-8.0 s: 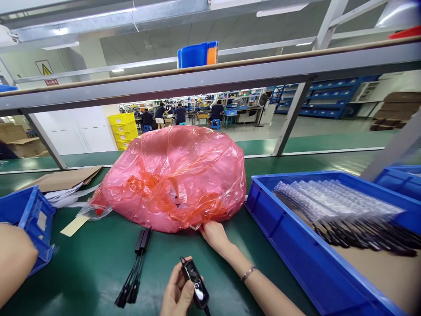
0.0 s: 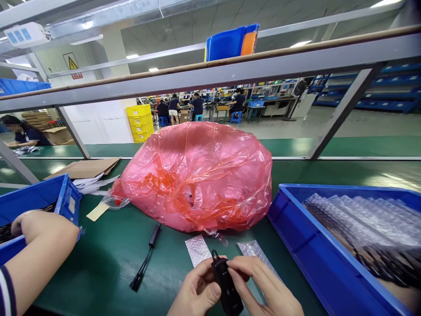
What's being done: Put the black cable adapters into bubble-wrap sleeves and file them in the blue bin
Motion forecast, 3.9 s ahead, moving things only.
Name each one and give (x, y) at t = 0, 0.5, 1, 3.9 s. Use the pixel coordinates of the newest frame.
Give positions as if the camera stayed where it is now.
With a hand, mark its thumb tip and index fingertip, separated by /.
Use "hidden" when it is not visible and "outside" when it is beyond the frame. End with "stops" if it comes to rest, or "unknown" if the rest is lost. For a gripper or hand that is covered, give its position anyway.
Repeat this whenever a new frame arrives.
black cable adapter: (227, 285) (228, 285) (231, 286) (242, 307)
bubble-wrap sleeve: (199, 254) (199, 254) (199, 254) (236, 277)
left hand: (219, 288)/(226, 259) (223, 290)/(230, 262) (222, 288)/(228, 261) (252, 314)/(253, 314)

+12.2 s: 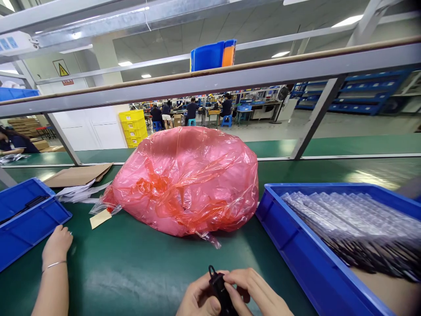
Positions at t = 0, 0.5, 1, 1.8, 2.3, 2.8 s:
black cable adapter: (222, 293) (222, 292) (207, 285) (202, 248) (226, 221) (228, 222)
left hand: (81, 227)/(72, 242) (83, 232)/(80, 232) (177, 269)/(184, 261) (201, 242)/(202, 236) unknown

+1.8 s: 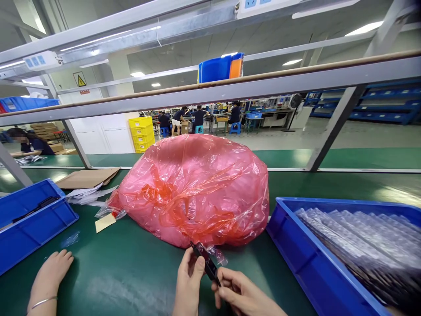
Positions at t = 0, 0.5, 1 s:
black cable adapter: (207, 262) (234, 235) (236, 236)
right hand: (215, 284)/(220, 293) (242, 252)/(234, 260) (241, 251)/(233, 256)

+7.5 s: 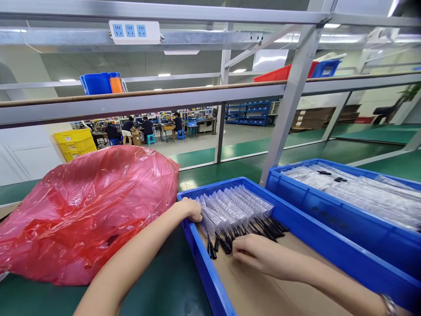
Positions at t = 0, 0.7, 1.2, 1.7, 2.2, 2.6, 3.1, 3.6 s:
right hand: (239, 254)/(245, 268) (228, 249)/(232, 258) (223, 252)/(218, 254) (227, 245)/(228, 247) (229, 246)/(232, 245) (223, 250)/(222, 247) (233, 233)/(239, 242) (245, 245)/(253, 251)

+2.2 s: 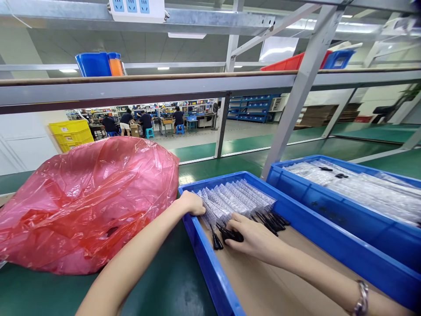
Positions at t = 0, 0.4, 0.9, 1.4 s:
right hand: (230, 237)/(233, 236) (224, 241)/(223, 238) (235, 225)/(240, 234) (246, 236)/(253, 242)

